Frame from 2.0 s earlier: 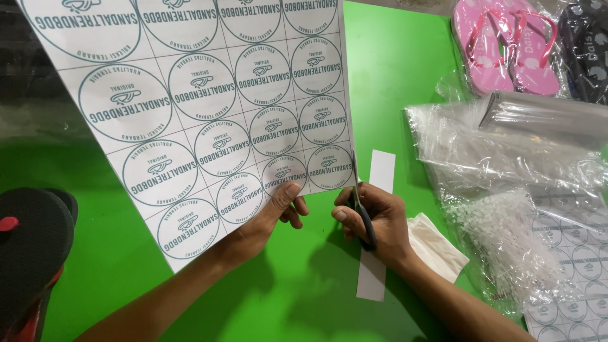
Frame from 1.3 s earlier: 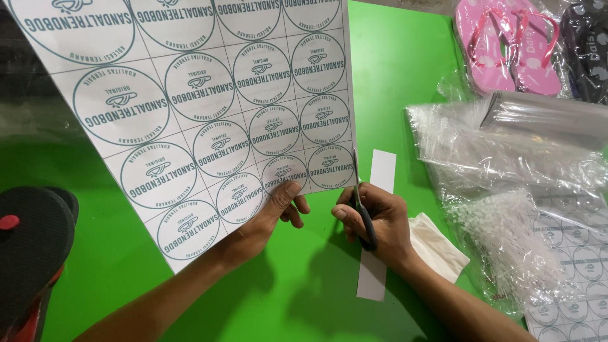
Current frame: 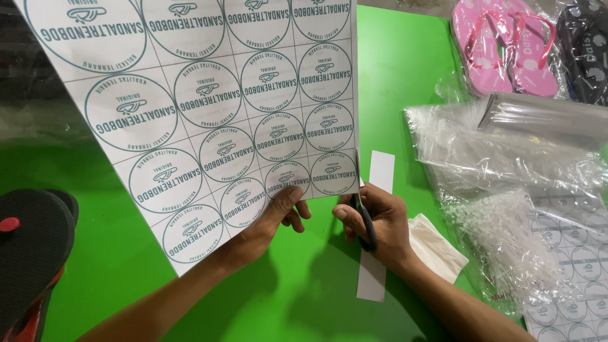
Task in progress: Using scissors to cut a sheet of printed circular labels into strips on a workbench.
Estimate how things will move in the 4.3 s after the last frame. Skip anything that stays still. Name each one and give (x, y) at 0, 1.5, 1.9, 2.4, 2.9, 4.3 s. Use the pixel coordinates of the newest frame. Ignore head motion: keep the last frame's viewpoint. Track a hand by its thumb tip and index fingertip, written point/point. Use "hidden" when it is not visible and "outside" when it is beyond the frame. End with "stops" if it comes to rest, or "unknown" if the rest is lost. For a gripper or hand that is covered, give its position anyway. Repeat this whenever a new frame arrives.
sheet of printed circular labels: (239, 87) (243, 129) (242, 129) (247, 105) (257, 117) (263, 120)
black-handled scissors: (360, 205) (367, 225) (365, 225) (366, 211) stops
left hand: (296, 192)/(305, 204) (303, 220)/(310, 240) (302, 220)/(310, 238) (305, 202)/(315, 213) (305, 198)/(316, 207) (303, 199)/(315, 212)
right hand: (334, 211)/(339, 209) (340, 231)/(344, 229) (339, 230)/(344, 227) (340, 215)/(345, 212) (339, 213)/(341, 206) (341, 210)/(343, 206)

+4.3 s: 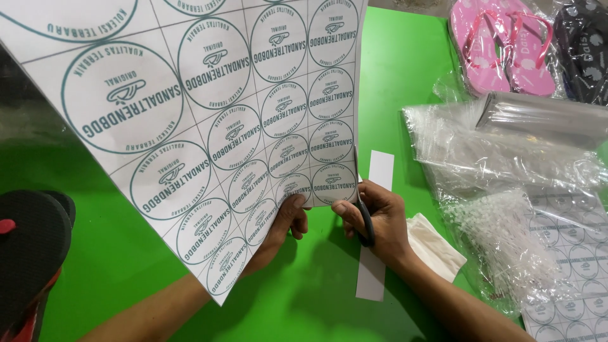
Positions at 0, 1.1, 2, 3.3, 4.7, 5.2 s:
sheet of printed circular labels: (259, 119) (262, 125) (271, 132) (282, 133) (290, 134) (298, 136)
black-handled scissors: (360, 202) (361, 201) (367, 204) (369, 201) (373, 200) (376, 197)
left hand: (300, 196)/(312, 209) (301, 198)/(311, 214) (307, 205)/(315, 223) (312, 210)/(311, 228) (313, 213)/(315, 230) (315, 215)/(312, 236)
right hand: (336, 206)/(339, 202) (336, 204)/(341, 202) (343, 206)/(346, 203) (344, 205)/(354, 213) (348, 202)/(365, 214) (351, 201)/(356, 205)

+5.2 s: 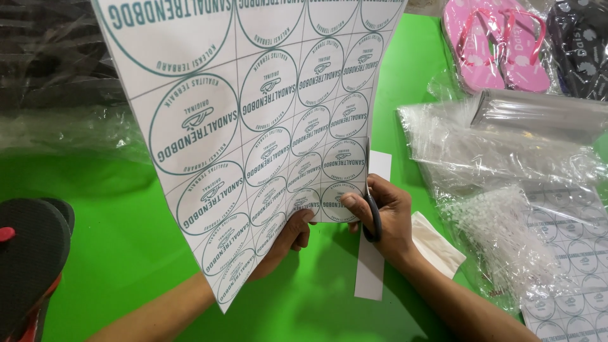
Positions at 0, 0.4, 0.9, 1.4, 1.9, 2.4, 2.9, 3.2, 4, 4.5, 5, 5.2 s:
sheet of printed circular labels: (290, 135) (290, 135) (293, 138) (295, 139) (293, 138) (302, 142) stops
left hand: (309, 213)/(307, 234) (310, 214)/(303, 239) (311, 213)/(310, 235) (312, 215)/(300, 246) (312, 215)/(303, 235) (315, 217)/(299, 248) stops
right hand: (343, 198)/(349, 202) (343, 197)/(355, 208) (345, 196)/(349, 197) (347, 195)/(349, 195) (346, 194)/(348, 197) (351, 191)/(354, 197) (352, 190)/(354, 197) (351, 191)/(351, 193) (354, 189)/(349, 181) stops

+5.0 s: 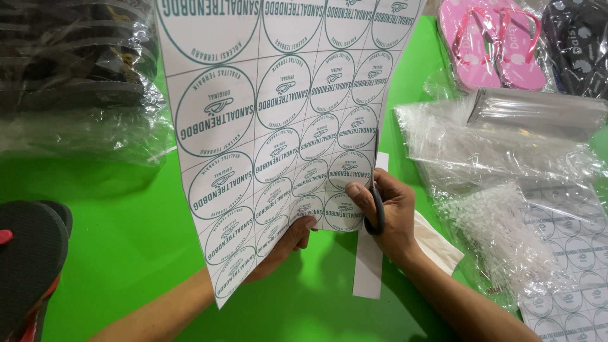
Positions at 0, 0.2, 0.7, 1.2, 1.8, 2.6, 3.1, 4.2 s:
sheet of printed circular labels: (299, 143) (300, 143) (308, 146) (305, 145) (304, 145) (293, 122) (270, 147) (278, 159)
left hand: (314, 219)/(299, 244) (314, 219)/(299, 244) (316, 220)/(307, 235) (317, 213)/(304, 235) (314, 223)/(298, 239) (165, 138)/(232, 132) (203, 196)/(213, 225) (211, 199)/(195, 239)
right hand: (350, 188)/(346, 182) (350, 187)/(346, 182) (354, 183)/(351, 182) (351, 180)/(352, 184) (350, 183)/(353, 186) (340, 196)/(350, 186) (338, 196)/(347, 197) (351, 196)/(347, 188)

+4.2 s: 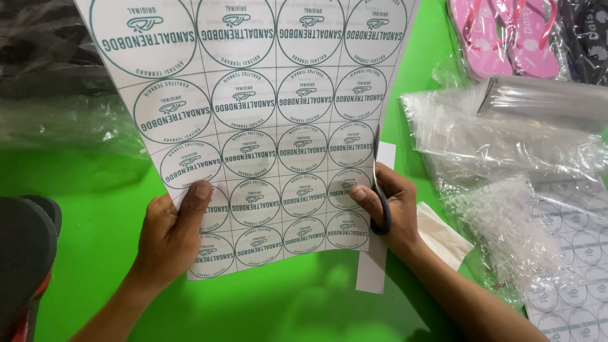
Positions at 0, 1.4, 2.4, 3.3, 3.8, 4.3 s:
sheet of printed circular labels: (275, 149) (275, 150) (279, 153) (280, 154) (279, 154) (287, 159)
left hand: (205, 191)/(188, 233) (205, 192)/(185, 232) (210, 195)/(185, 234) (210, 196)/(182, 235) (209, 195)/(181, 233) (216, 199)/(191, 236)
right hand: (353, 188)/(348, 180) (352, 187)/(366, 200) (353, 186)/(365, 197) (353, 184)/(355, 188) (352, 184)/(357, 192) (361, 182)/(359, 185)

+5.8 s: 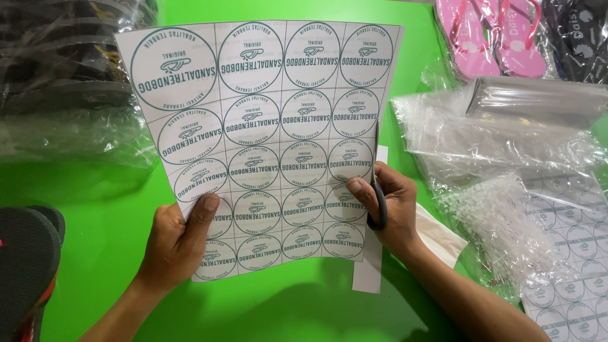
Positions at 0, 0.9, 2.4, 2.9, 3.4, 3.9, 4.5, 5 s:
sheet of printed circular labels: (280, 163) (285, 169) (285, 169) (289, 174) (290, 174) (289, 174) (289, 174) (293, 177)
black-handled scissors: (375, 181) (380, 178) (381, 178) (386, 176) (388, 176) (387, 176) (386, 175) (391, 173)
left hand: (212, 203)/(189, 239) (219, 205)/(190, 241) (219, 206)/(191, 242) (223, 209)/(194, 240) (224, 209)/(199, 240) (224, 209)/(195, 240) (223, 209)/(198, 239) (226, 211)/(203, 238)
right hand: (351, 181)/(353, 188) (357, 179)/(353, 175) (357, 178)/(353, 175) (363, 175)/(359, 177) (364, 174)/(358, 173) (363, 173)/(360, 176) (361, 173)/(358, 177) (368, 171)/(366, 177)

